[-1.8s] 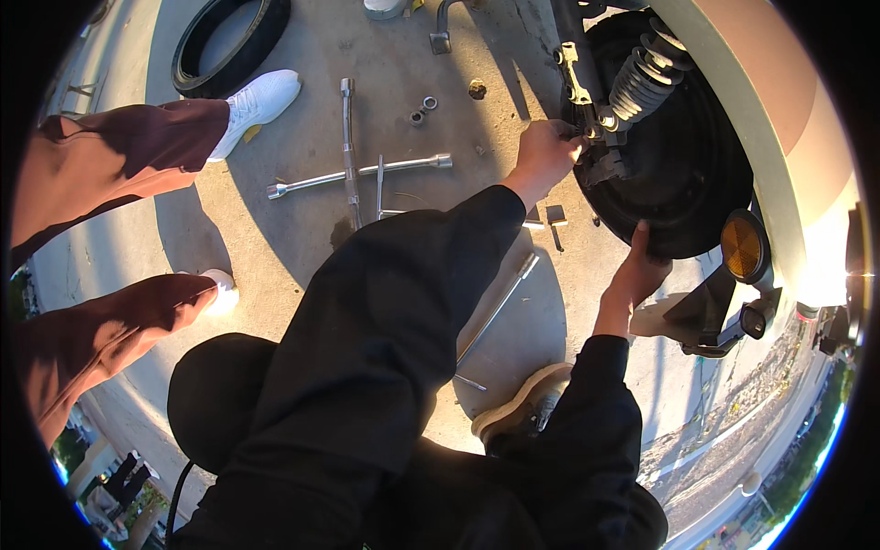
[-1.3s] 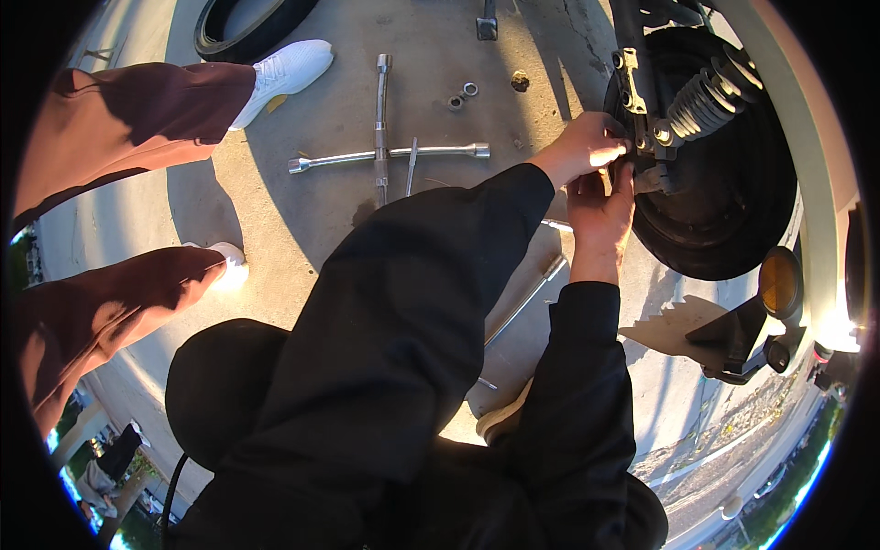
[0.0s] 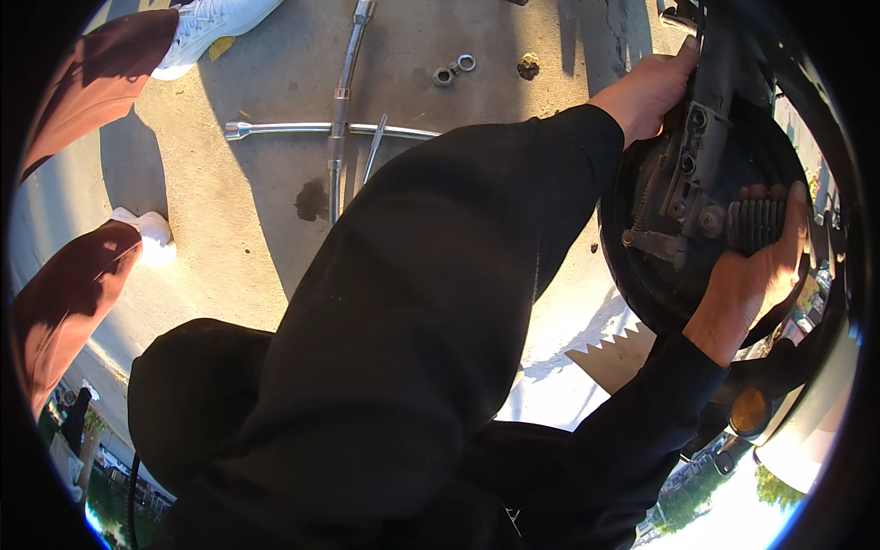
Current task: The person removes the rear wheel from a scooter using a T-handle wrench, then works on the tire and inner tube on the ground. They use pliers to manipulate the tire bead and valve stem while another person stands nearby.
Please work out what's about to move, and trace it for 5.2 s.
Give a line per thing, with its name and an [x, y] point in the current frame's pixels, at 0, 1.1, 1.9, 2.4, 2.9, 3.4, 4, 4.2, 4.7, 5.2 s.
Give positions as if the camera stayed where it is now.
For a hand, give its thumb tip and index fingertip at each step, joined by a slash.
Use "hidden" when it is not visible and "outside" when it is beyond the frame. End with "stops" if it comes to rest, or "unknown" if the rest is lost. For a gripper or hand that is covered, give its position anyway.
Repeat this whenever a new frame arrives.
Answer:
brake cable with threaded rod end: [665, 117] [693, 92] [657, 99] [658, 113] [645, 98] [625, 133] [603, 137] [625, 163] hidden hidden
small coil spring: [641, 203] hidden [654, 197] [650, 207] [617, 208] [573, 210] [563, 213] [558, 214] [547, 217] hidden
left hand: [688, 39]/[707, 81] [685, 37]/[702, 82] [669, 54]/[675, 99] [648, 59]/[669, 98] [665, 73]/[660, 123] [647, 95]/[634, 136] [647, 109]/[631, 130] [661, 148]/[647, 150] [719, 188]/[707, 158] [714, 259]/[720, 221]
right hand: [796, 189]/[784, 180] [805, 230]/[791, 220] [799, 209]/[781, 206] [795, 205]/[776, 204] [798, 208]/[780, 204] [788, 192]/[775, 184] [468, 233]/[464, 236] [460, 209]/[476, 201] [562, 296]/[552, 281] [668, 326]/[662, 305]

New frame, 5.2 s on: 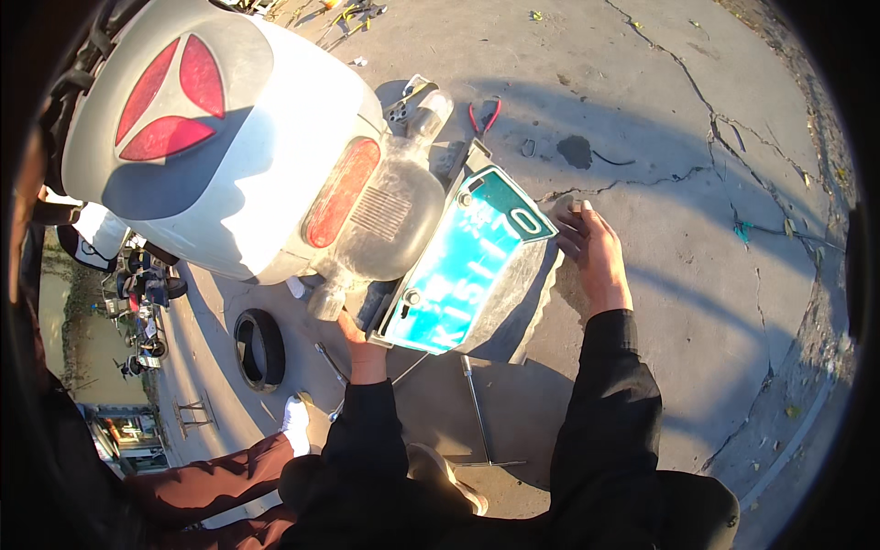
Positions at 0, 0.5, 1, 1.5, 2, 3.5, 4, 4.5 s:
black scooter wheel with hub motor: [395, 234] [395, 234] [395, 234] [395, 234] [395, 234] [413, 239] [397, 152] [361, 80]
left hand: [346, 281]/[350, 259] [350, 287]/[348, 276] [365, 287]/[364, 277] [372, 358]/[368, 350] [379, 385]/[374, 382] [364, 418]/[361, 413] [361, 410]/[357, 406] [366, 379]/[362, 376]
right hand: [587, 209]/[570, 214] [497, 199]/[502, 227] [505, 148]/[508, 165] [516, 113]/[488, 134] [456, 247]/[464, 271] [508, 237]/[503, 255] [470, 281]/[418, 224] [494, 131]/[438, 108]

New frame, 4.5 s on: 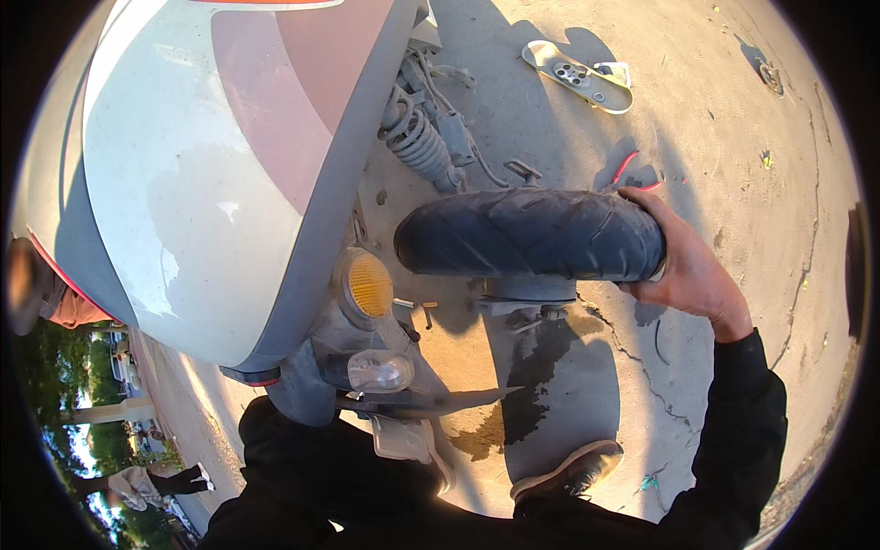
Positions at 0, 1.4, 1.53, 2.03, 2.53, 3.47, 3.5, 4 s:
black scooter wheel with hub motor: [529, 245] [693, 141] [719, 112] [743, 43] [752, 43] [691, 84] [693, 83] [719, 76]
metal axle adjuster plate: hidden hidden hidden hidden [673, 189] [651, 173] [649, 177] [664, 193]
left hand: [308, 329]/[309, 312] [646, 208]/[584, 109] [628, 174]/[562, 92] [594, 148]/[514, 95] [599, 189]/[520, 112] [563, 136]/[473, 102] [563, 137]/[473, 103] [586, 144]/[499, 89]
right hand: [610, 288]/[604, 192] [708, 179]/[674, 116] [698, 179]/[666, 114] [647, 135]/[591, 81] [658, 121]/[611, 76] [636, 210]/[627, 195] [630, 216]/[625, 200] [631, 228]/[643, 220]

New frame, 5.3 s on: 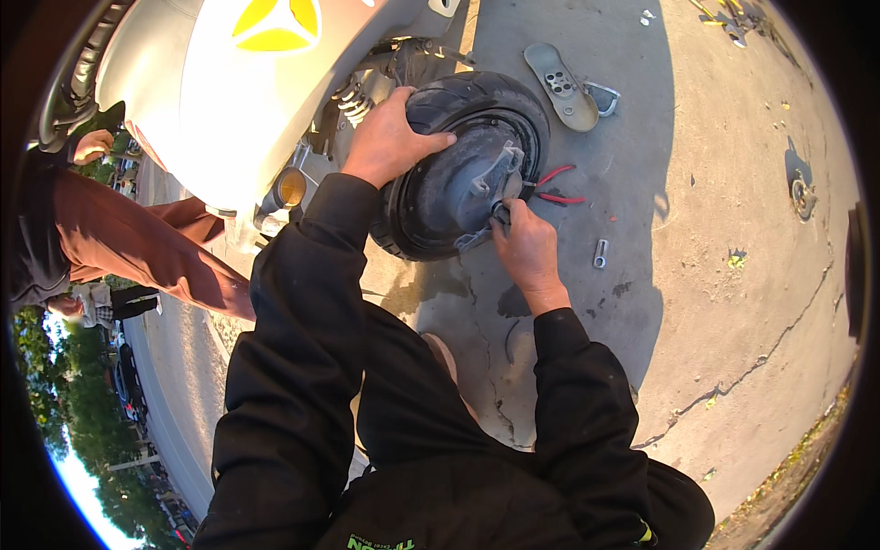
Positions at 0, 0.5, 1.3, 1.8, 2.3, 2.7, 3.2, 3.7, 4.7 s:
small metal spacer ring: [500, 212] [504, 214] [505, 216] [511, 231] hidden hidden hidden [589, 265] [589, 265]
right hand: [493, 220]/[505, 205] [498, 222]/[514, 214] [499, 225]/[509, 210] [500, 226]/[516, 217] [558, 227]/[574, 229] [490, 162]/[513, 165] [490, 165]/[515, 161] [484, 233]/[506, 222] [478, 209]/[449, 222]

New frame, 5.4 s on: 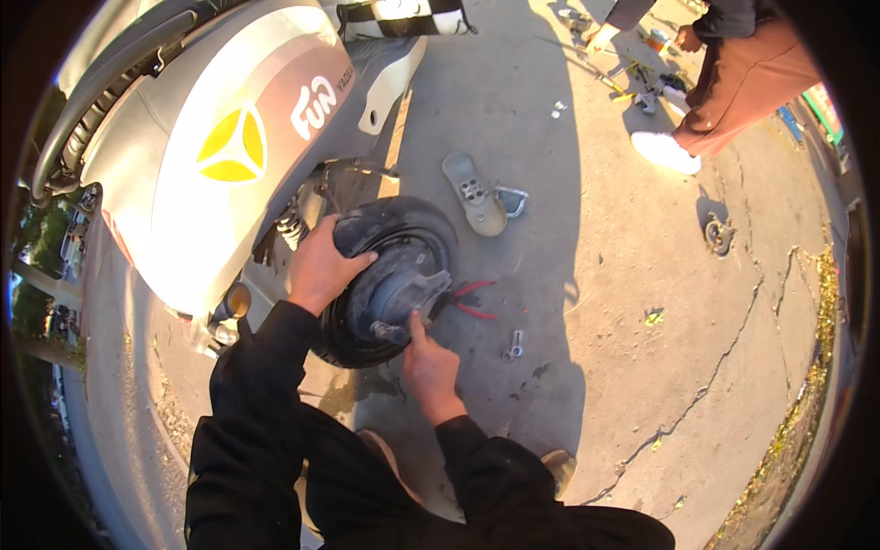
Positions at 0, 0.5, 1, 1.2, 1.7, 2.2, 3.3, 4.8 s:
black scooter wheel with hub motor: [386, 282] [385, 282] [390, 293] [386, 282] [389, 259] [375, 259] [373, 290] [390, 274]
red-handled pliers: [467, 298] [467, 298] [467, 298] [467, 298] [476, 279] [503, 329] [517, 340] [517, 340]
left hand: [370, 256]/[337, 217] [374, 258]/[338, 220] [383, 278]/[354, 230] [373, 284]/[345, 230] [395, 211]/[356, 196] [359, 189]/[345, 189] [372, 266]/[342, 232] [347, 250]/[332, 207]
right hand: [415, 343]/[416, 312] [418, 321]/[424, 302] [432, 316]/[422, 321] [419, 309]/[410, 310] [453, 309]/[452, 290] [506, 327]/[514, 316] [397, 323]/[387, 328] [413, 321]/[432, 285]

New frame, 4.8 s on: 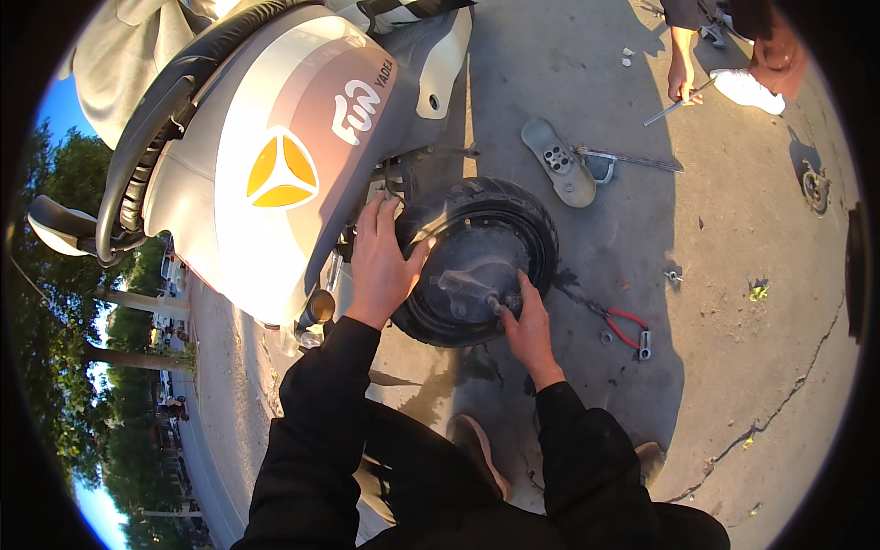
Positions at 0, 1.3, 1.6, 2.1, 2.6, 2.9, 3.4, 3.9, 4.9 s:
black scooter wheel with hub motor: [474, 263] [456, 272] [457, 272] [456, 273] [459, 273] [459, 273] [451, 274] [454, 276] [464, 271]
small metal valve core tool: [672, 275] [631, 242] [457, 232] [467, 237] [455, 243] [454, 243] [452, 239] [455, 243] [465, 237]
left hand: [425, 244]/[401, 205] [462, 243]/[488, 242] [472, 231]/[485, 224] [479, 232]/[488, 224] [484, 233]/[495, 218] [483, 233]/[493, 220] [479, 232]/[485, 226] [482, 232]/[490, 225] [496, 231]/[502, 224]
right hand: [505, 307]/[522, 268] [628, 245]/[632, 244] [482, 225]/[485, 218] [492, 232]/[498, 228] [481, 236]/[487, 229] [480, 238]/[485, 232] [472, 224]/[483, 236] [474, 225]/[490, 242] [486, 232]/[500, 227]

